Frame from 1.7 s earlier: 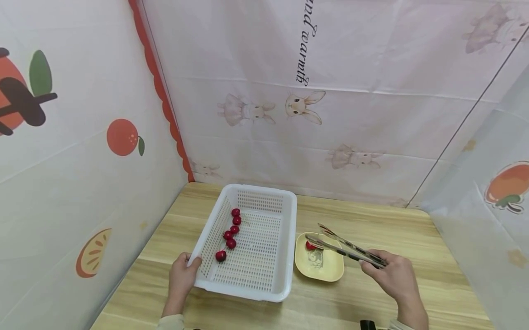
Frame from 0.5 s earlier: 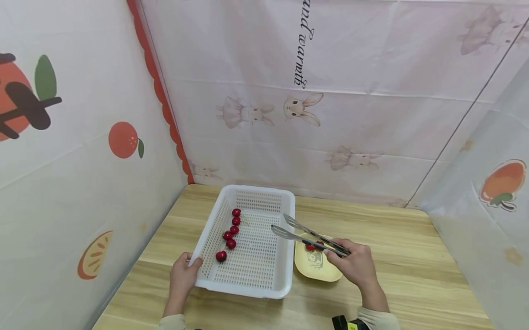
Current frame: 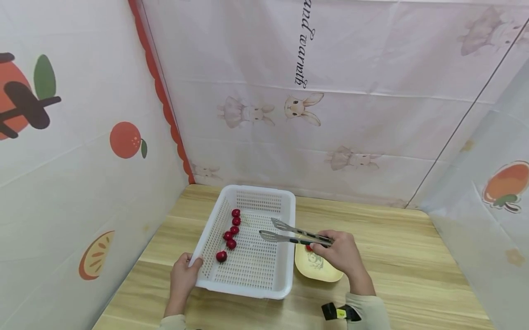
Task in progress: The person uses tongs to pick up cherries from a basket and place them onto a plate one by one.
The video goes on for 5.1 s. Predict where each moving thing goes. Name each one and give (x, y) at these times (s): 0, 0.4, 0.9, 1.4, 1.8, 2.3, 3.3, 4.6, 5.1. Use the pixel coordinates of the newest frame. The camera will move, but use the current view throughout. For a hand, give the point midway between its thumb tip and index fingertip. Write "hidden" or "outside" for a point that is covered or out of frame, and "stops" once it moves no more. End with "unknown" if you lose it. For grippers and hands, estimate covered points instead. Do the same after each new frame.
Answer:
metal tongs: (298, 236) (293, 233) (285, 233) (272, 238) (261, 244) (252, 247) (239, 249) (237, 252) (240, 248)
right hand: (311, 243) (305, 238) (299, 234) (285, 239) (275, 243) (265, 246) (249, 249) (251, 249) (254, 245)

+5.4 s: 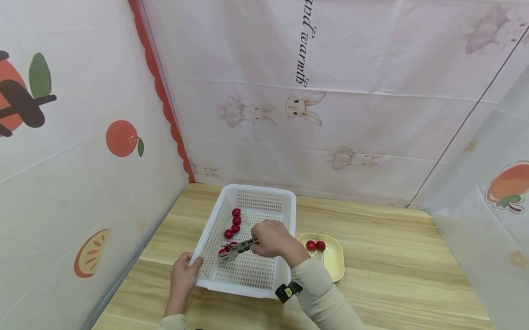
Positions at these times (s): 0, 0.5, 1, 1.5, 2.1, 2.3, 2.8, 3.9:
metal tongs: (241, 247) (252, 246) (264, 244) (275, 245) (288, 248) (292, 249) (299, 251) (286, 234)
red cherry: (223, 252) (228, 249) (240, 245) (250, 241) (262, 242) (264, 241) (252, 235) (252, 235)
right hand: (256, 245) (265, 247) (279, 246) (289, 249) (304, 254) (308, 256) (312, 258) (298, 241)

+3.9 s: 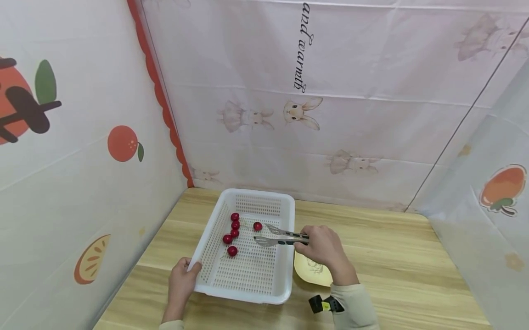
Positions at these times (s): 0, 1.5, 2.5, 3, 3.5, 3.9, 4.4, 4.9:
metal tongs: (285, 237) (271, 229) (271, 228) (272, 228) (277, 232) (283, 234) (291, 237) (307, 240)
red cherry: (258, 226) (258, 226) (255, 224) (253, 221) (256, 224) (261, 224) (268, 223) (282, 222)
right hand: (297, 244) (280, 233) (281, 234) (283, 234) (289, 240) (294, 245) (301, 248) (318, 253)

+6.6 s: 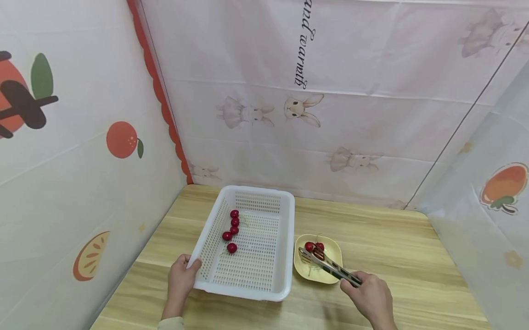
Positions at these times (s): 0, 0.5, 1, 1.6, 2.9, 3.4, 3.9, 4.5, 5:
metal tongs: (331, 265) (332, 253) (320, 239) (309, 233) (267, 240) (255, 243) (251, 245) (251, 243) (262, 244)
red cherry: (231, 247) (231, 247) (231, 247) (231, 247) (231, 247) (231, 247) (232, 246) (233, 242) (243, 240)
right hand: (341, 281) (341, 269) (330, 253) (319, 246) (278, 245) (265, 244) (259, 248) (262, 247) (274, 249)

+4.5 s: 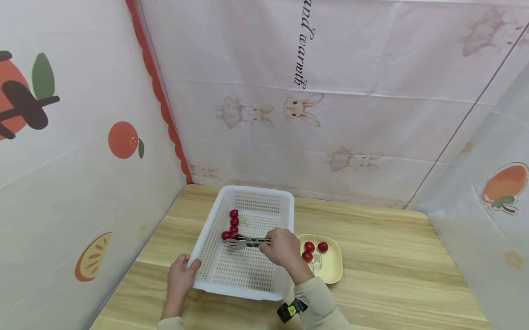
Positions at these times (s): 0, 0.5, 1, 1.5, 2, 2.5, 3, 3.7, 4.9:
metal tongs: (250, 242) (262, 243) (274, 246) (295, 245) (326, 249) (339, 258) (340, 264) (339, 251) (298, 230)
red cherry: (232, 242) (242, 240) (251, 240) (269, 235) (296, 234) (315, 244) (315, 253) stops
right hand: (262, 247) (273, 249) (285, 255) (306, 256) (336, 259) (351, 270) (350, 276) (348, 264) (308, 242)

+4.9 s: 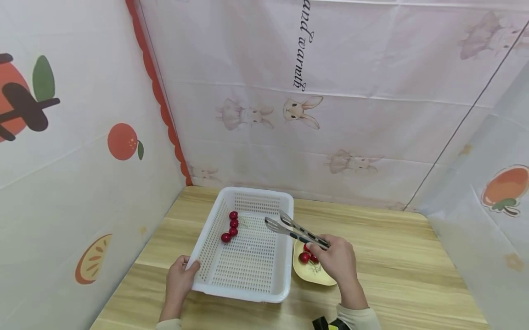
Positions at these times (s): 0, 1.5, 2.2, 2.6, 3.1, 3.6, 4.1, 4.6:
metal tongs: (298, 231) (261, 233) (250, 230) (246, 231) (244, 232) (242, 232) (245, 232) (249, 236)
right hand: (308, 244) (268, 236) (258, 231) (254, 235) (252, 234) (253, 235) (256, 235) (260, 241)

